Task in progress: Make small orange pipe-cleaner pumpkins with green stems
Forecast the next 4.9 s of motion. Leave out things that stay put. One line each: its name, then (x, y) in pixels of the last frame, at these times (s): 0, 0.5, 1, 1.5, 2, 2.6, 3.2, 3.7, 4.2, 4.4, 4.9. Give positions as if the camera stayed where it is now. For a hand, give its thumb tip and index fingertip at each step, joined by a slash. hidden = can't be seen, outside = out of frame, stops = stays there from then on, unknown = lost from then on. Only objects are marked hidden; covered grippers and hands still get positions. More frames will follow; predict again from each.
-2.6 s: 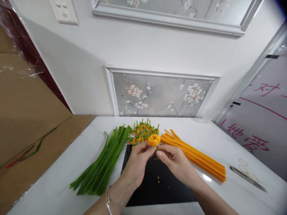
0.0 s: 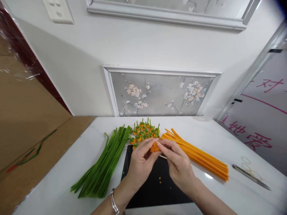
orange pipe-cleaner pumpkin with green stem: (155, 148) (160, 146) (158, 149) (158, 142) (157, 147) (158, 148) (159, 147) (165, 150) (165, 152) (164, 149) (164, 149)
left hand: (159, 150)/(160, 140) (159, 153)/(161, 135) (161, 153)/(165, 143) (158, 146)/(159, 143) (159, 151)/(164, 142) (158, 150)/(166, 142) (157, 149)/(163, 138) (163, 161)/(162, 140) (159, 157)/(165, 145) (158, 156)/(163, 143) (157, 155)/(164, 152)
right hand: (166, 153)/(156, 144) (168, 150)/(160, 141) (167, 150)/(159, 146) (164, 153)/(162, 152) (165, 156)/(163, 162) (166, 159)/(166, 165) (167, 155)/(159, 154) (167, 152)/(162, 152) (167, 150)/(161, 151) (173, 149)/(169, 142) (169, 153)/(165, 146)

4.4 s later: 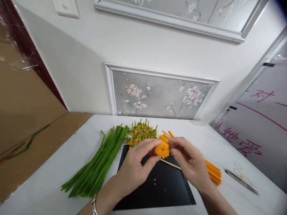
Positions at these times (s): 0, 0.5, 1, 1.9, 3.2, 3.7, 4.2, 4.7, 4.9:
orange pipe-cleaner pumpkin with green stem: (162, 150) (162, 150) (161, 151) (159, 148) (159, 151) (153, 150) (152, 148) (151, 149) (149, 150)
left hand: (156, 156)/(162, 144) (154, 156)/(162, 153) (156, 158)/(161, 148) (159, 156)/(160, 142) (158, 149)/(160, 149) (157, 150)/(157, 147) (154, 147)/(153, 146) (149, 149)/(151, 145) (150, 150)/(150, 145)
right hand: (171, 151)/(167, 143) (166, 154)/(163, 147) (166, 155)/(163, 147) (168, 149)/(163, 144) (163, 154)/(160, 151) (157, 148)/(156, 149) (154, 147)/(151, 148) (153, 150)/(152, 148) (152, 152)/(151, 149)

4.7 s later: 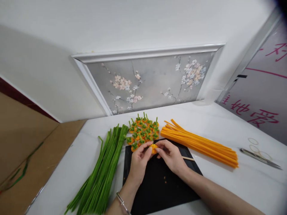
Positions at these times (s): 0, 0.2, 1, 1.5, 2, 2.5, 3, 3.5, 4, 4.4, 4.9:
orange pipe-cleaner pumpkin with green stem: (153, 148) (152, 149) (155, 154) (156, 153) (150, 149) (154, 152) (154, 152) (156, 151) (152, 148) (152, 150) (158, 143)
left hand: (152, 148)/(153, 143) (153, 149)/(152, 143) (154, 150)/(155, 145) (154, 151)/(156, 148) (154, 152)/(148, 141) (155, 156)/(156, 146) (155, 156)/(157, 146) (155, 154)/(157, 147) (152, 152)/(146, 137) (156, 154)/(152, 142) (159, 157)/(159, 150)
right hand: (156, 149)/(155, 146) (155, 150)/(154, 148) (159, 148)/(156, 152) (160, 147)/(158, 151) (160, 150)/(156, 146) (159, 151)/(156, 149) (158, 153)/(156, 150) (158, 152)/(157, 149) (159, 151)/(156, 143) (160, 148)/(159, 152) (167, 139)/(165, 140)

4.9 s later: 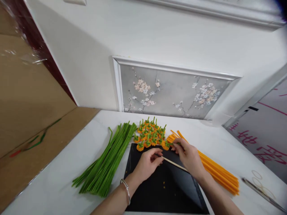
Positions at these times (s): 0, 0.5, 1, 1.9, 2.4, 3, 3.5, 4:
orange pipe cleaner: hidden hidden hidden hidden hidden (168, 159) (170, 202) (157, 200)
orange pipe cleaner: hidden hidden hidden hidden hidden (170, 162) (197, 188) (211, 196)
left hand: (163, 159)/(164, 153) (168, 172)/(170, 168) (168, 168)/(169, 167) (168, 162)/(169, 167) (167, 161)/(168, 166) (165, 150)/(165, 151) (165, 148)/(164, 153) (174, 160)/(172, 164)
right hand: (175, 144)/(172, 145) (166, 144)/(164, 147) (172, 139)/(164, 131) (185, 146)/(183, 147) (190, 146)/(186, 145) (171, 166)/(167, 165) (182, 158)/(176, 159) (175, 160)/(172, 166)

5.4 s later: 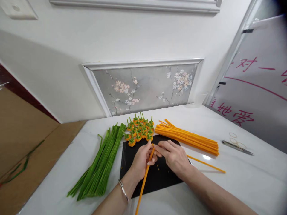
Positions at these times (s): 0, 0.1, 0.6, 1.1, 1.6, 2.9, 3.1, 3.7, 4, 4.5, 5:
orange pipe cleaner: (143, 183) (141, 184) (140, 185) (139, 187) (140, 186) (137, 182) (138, 182) (137, 182) stops
orange pipe cleaner: (190, 158) (191, 157) (193, 158) (197, 161) (191, 149) (184, 142) (185, 143) (187, 145) (187, 148) (189, 152) (187, 149)
left hand: (155, 142)/(158, 152) (158, 145)/(160, 153) (160, 147)/(162, 156) (159, 149)/(160, 159) (160, 148)/(162, 155) (159, 152)/(159, 156) (160, 152)/(160, 158) (158, 151)/(157, 162) stops
right hand: (163, 149)/(154, 147) (164, 148)/(154, 146) (164, 151)/(153, 145) (162, 150)/(156, 148) (162, 147)/(161, 151) (164, 148)/(158, 150) (163, 148)/(162, 152) (165, 146)/(159, 148) (166, 151)/(162, 154) (164, 147)/(160, 149) (164, 151)/(162, 155)

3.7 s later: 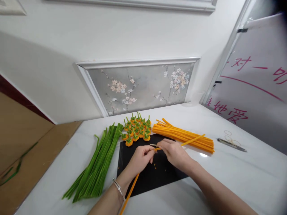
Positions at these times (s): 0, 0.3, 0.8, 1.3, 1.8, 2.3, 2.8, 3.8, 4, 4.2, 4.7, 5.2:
orange pipe cleaner: (134, 183) (133, 183) (132, 185) (132, 184) (131, 187) (135, 181) (132, 185) (134, 182) (132, 182) (125, 173) (116, 180) (118, 176)
orange pipe cleaner: (183, 145) (184, 147) (185, 151) (183, 148) (185, 151) (184, 142) (186, 144) (186, 144) (193, 142) (190, 149) (201, 163) (193, 158)
left hand: (155, 151)/(154, 162) (155, 151)/(155, 160) (153, 152)/(155, 160) (154, 152)/(154, 161) (154, 151)/(158, 153) (155, 149)/(158, 158) (157, 153)/(158, 159) (159, 152)/(157, 157) (158, 154)/(158, 160) (155, 152)/(159, 157) (152, 150)/(157, 144) (155, 149)/(157, 152)
right hand: (162, 146)/(156, 148) (163, 150)/(159, 154) (161, 147)/(157, 149) (161, 151)/(159, 154) (160, 149)/(157, 151) (161, 148)/(157, 153) (161, 149)/(161, 154) (161, 149)/(157, 152) (163, 152)/(162, 155) (166, 153)/(167, 159) (161, 150)/(160, 146) (162, 145)/(155, 138)

